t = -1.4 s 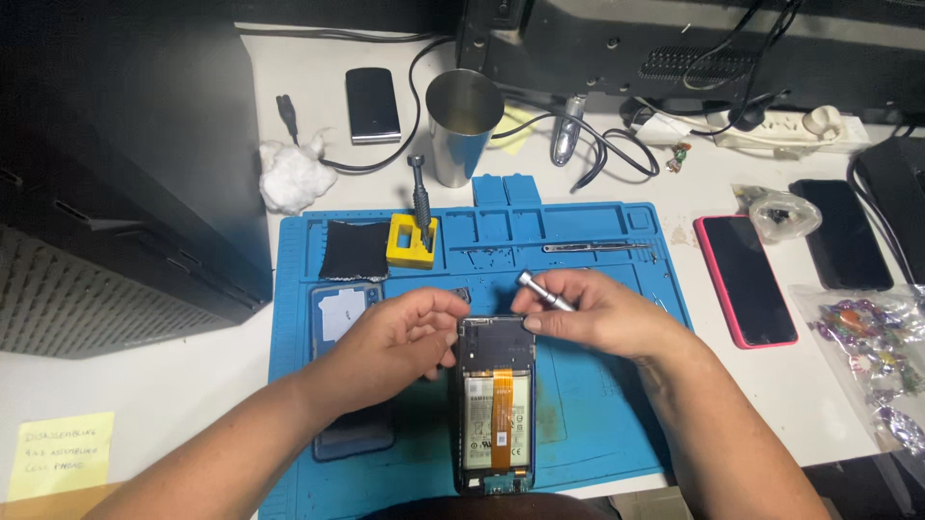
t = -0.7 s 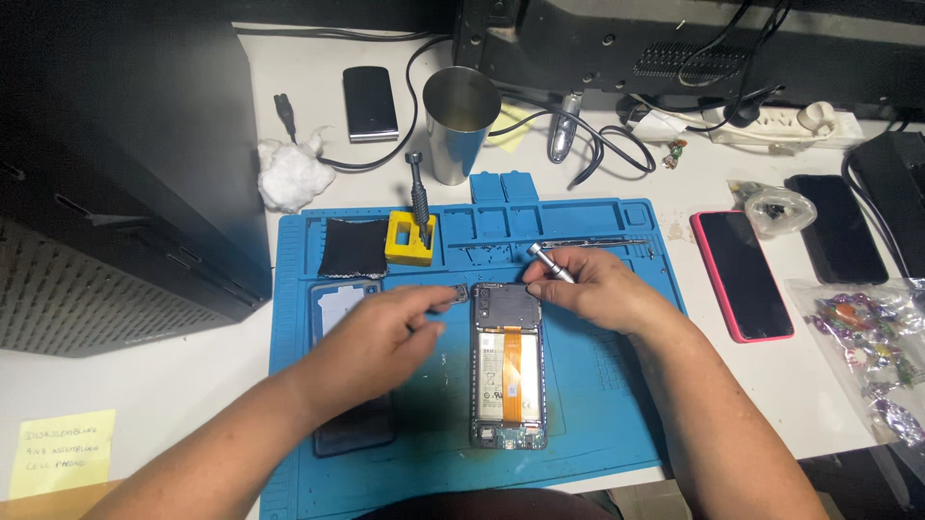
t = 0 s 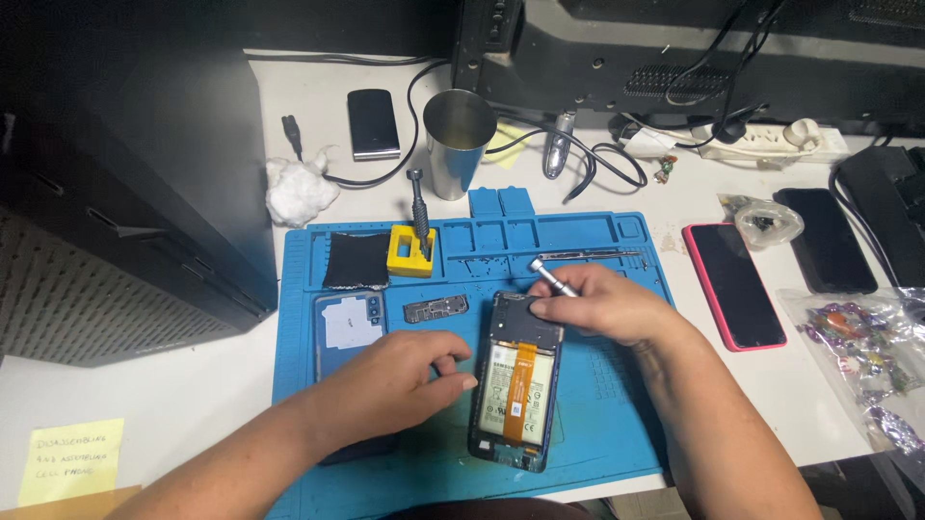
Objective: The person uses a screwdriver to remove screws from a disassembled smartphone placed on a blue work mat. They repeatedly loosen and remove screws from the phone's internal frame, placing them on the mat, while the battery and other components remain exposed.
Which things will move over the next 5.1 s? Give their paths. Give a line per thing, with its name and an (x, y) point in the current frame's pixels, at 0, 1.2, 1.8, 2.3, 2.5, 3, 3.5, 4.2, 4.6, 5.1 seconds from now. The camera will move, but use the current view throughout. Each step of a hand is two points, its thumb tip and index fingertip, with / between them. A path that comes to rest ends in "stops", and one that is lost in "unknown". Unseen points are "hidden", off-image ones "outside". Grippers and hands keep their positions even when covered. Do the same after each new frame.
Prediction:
opened smartphone with exposed battery: (516, 381) (502, 400) (517, 381) (502, 399) stops
silver precision screwdriver: (561, 286) (527, 316) (545, 297) (534, 319) (565, 294) (552, 308) (549, 307) (545, 308) (541, 309) (560, 253)
small black phone cover plate: (435, 308) hidden (448, 305) (473, 299) (506, 306) stops
left hand: (471, 377)/(473, 371) (481, 344)/(480, 312) (425, 324)/(425, 303) (442, 312)/(443, 311) (469, 319)/(471, 319) (473, 367)/(489, 327) (474, 326)/(487, 333) (470, 321)/(478, 321) (488, 354)/(499, 337) (483, 376)/(497, 329)
right hand: (535, 309)/(535, 308) (491, 349)/(504, 329) (520, 316)/(528, 314) (519, 341)/(528, 343) (538, 315)/(543, 315) (528, 329)/(524, 320) (529, 323)/(526, 318) (523, 323)/(518, 318) (514, 326)/(518, 327) (539, 269)/(533, 243)

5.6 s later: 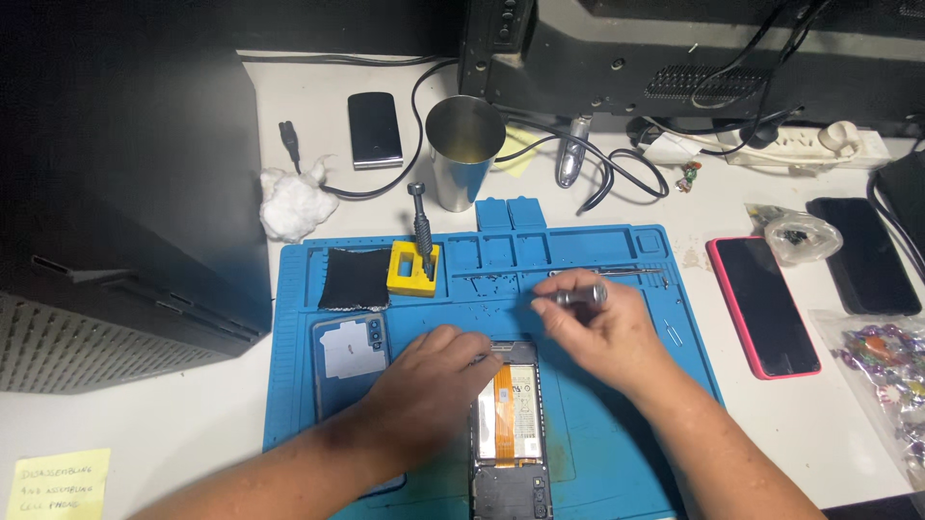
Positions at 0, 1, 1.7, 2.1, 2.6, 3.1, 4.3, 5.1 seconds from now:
silver precision screwdriver: (564, 298) (548, 321) (590, 307) (584, 306) (584, 306) (582, 309) (596, 332) (593, 338)
left hand: (497, 412)/(501, 367) (491, 407)/(497, 372) (503, 406)/(514, 365) (501, 413)/(517, 362) (498, 414)/(518, 363) (500, 413)/(518, 362) (524, 358)/(527, 364) (525, 361)/(531, 352)
right hand: (540, 308)/(539, 297) (526, 331)/(525, 318) (568, 317)/(562, 318) (565, 318)/(561, 320) (563, 319)/(559, 320) (562, 322)/(558, 321) (583, 334)/(580, 327) (576, 343)/(573, 334)

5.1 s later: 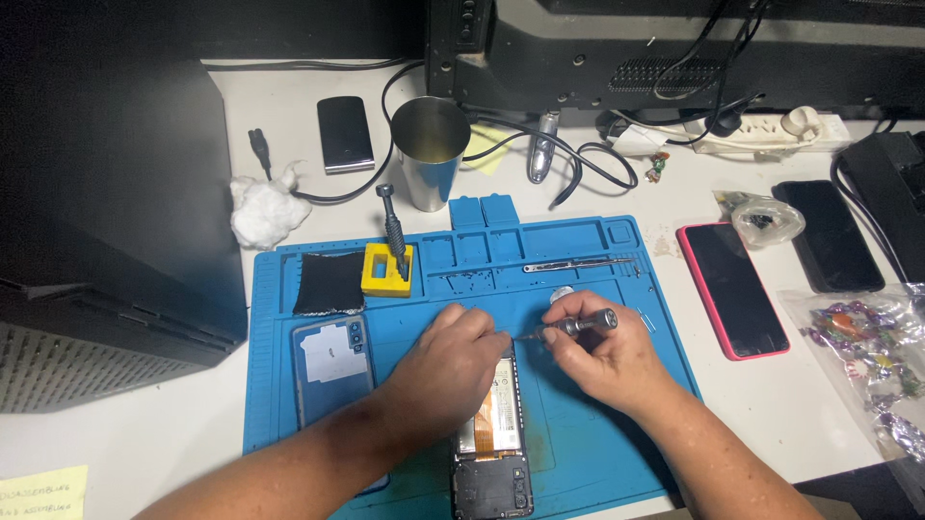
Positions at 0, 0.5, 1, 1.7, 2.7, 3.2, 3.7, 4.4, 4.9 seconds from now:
opened smartphone with exposed battery: (488, 426) (489, 425) (488, 425) (488, 426) (488, 424) (488, 424) (489, 424) (483, 432) (478, 446)
silver precision screwdriver: (567, 328) (558, 328) (544, 326) (536, 316) (529, 314) (537, 305) (547, 320) (556, 288) (518, 280)
left hand: (502, 355)/(508, 346) (496, 350)/(504, 352) (503, 339)/(517, 327) (517, 328)/(521, 336) (526, 331)/(523, 329) (523, 327)/(517, 329) (515, 333)/(526, 328) (494, 383)/(482, 358) (432, 419)/(453, 395)
right hand: (550, 334)/(547, 326) (539, 338)/(538, 322) (517, 335)/(533, 325) (524, 323)/(521, 315) (505, 339)/(529, 307) (512, 331)/(541, 311) (522, 341)/(544, 325) (546, 297)/(540, 281) (496, 290)/(498, 285)

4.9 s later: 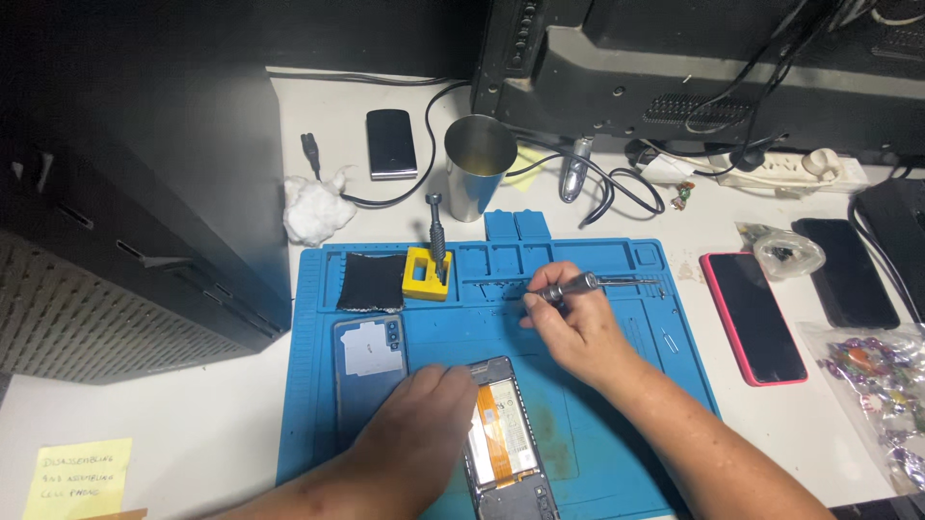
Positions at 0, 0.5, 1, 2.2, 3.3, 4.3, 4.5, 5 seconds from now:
silver precision screwdriver: (552, 292) (537, 328) (533, 328) (569, 353) (563, 363) (545, 358) (544, 352) (547, 345)
left hand: (461, 419)/(481, 398) (463, 425)/(459, 412) (467, 432)/(461, 410) (490, 425)/(503, 384) (490, 414)/(509, 382) (512, 365)/(523, 360) (520, 375)/(527, 359) (524, 365)/(530, 358)
right hand: (530, 299)/(531, 295) (516, 333)/(522, 324) (511, 335)/(517, 324) (546, 363)/(548, 357) (538, 370)/(543, 362) (516, 367)/(528, 360) (508, 368)/(532, 356) (524, 366)/(524, 334)

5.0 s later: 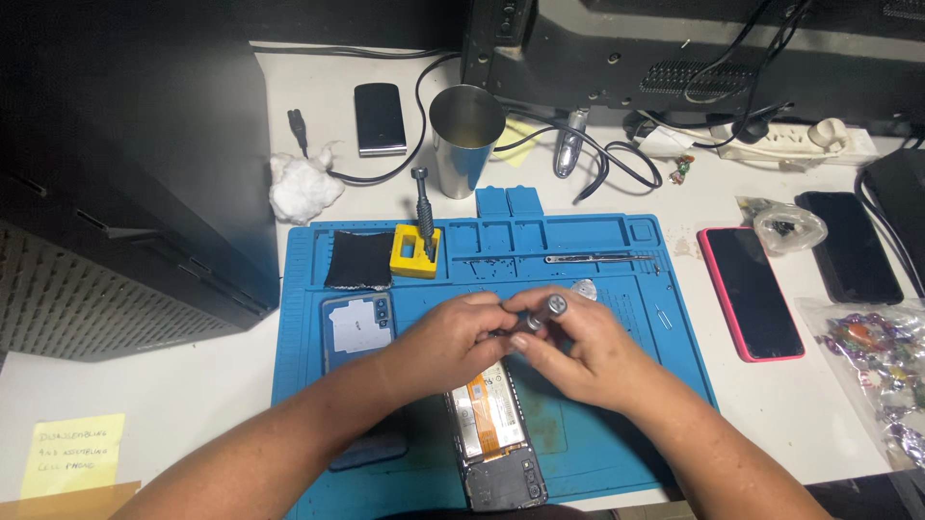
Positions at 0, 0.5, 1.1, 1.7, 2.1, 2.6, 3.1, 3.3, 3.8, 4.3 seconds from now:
silver precision screwdriver: (535, 319) (525, 315) (538, 324) (534, 334) (535, 325) (588, 293) (542, 279) (530, 295) (526, 301) (525, 301)
left hand: (514, 341)/(521, 334) (519, 341)/(511, 332) (520, 349)/(520, 334) (527, 351)/(525, 346) (521, 349)/(514, 338) (504, 383)/(504, 357) (470, 400)/(475, 375) (461, 405)/(462, 380) (451, 415)/(454, 386) (456, 419)/(455, 384)
right hand: (512, 341)/(512, 309) (498, 344)/(528, 330) (506, 350)/(527, 324) (510, 355)/(518, 326) (509, 346)/(541, 330) (558, 299)/(554, 296) (514, 287)/(518, 277) (502, 300)/(509, 292) stops

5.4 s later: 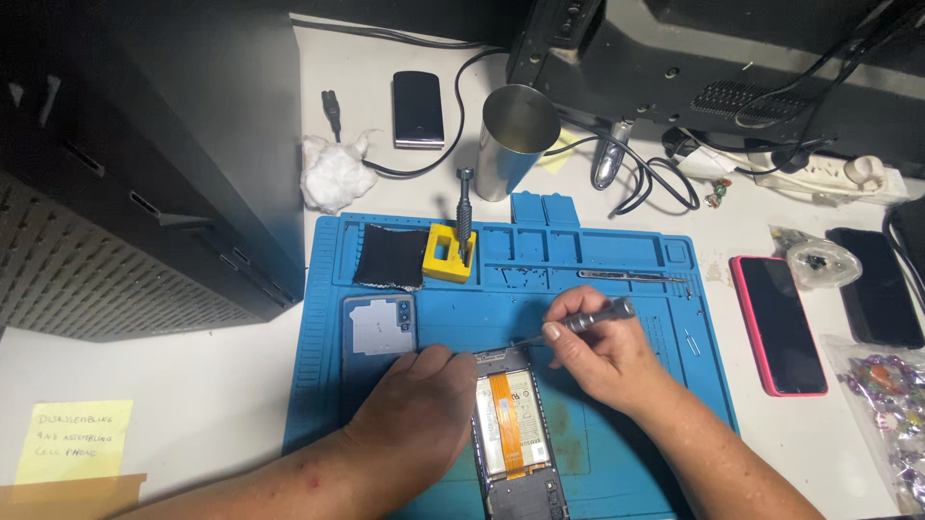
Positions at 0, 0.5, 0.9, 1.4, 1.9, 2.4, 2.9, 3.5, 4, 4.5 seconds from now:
silver precision screwdriver: (580, 322) (567, 328) (565, 327) (566, 326) (566, 325) (564, 325) (562, 324) (562, 324) stops
right hand: (551, 328)/(551, 327) (538, 338)/(536, 332) (538, 337)/(537, 332) (538, 335)/(534, 333) (538, 334)/(536, 335) (536, 334)/(535, 335) (536, 334)/(534, 345) (535, 333)/(534, 332) (538, 336)/(536, 330) (534, 342)/(533, 332)

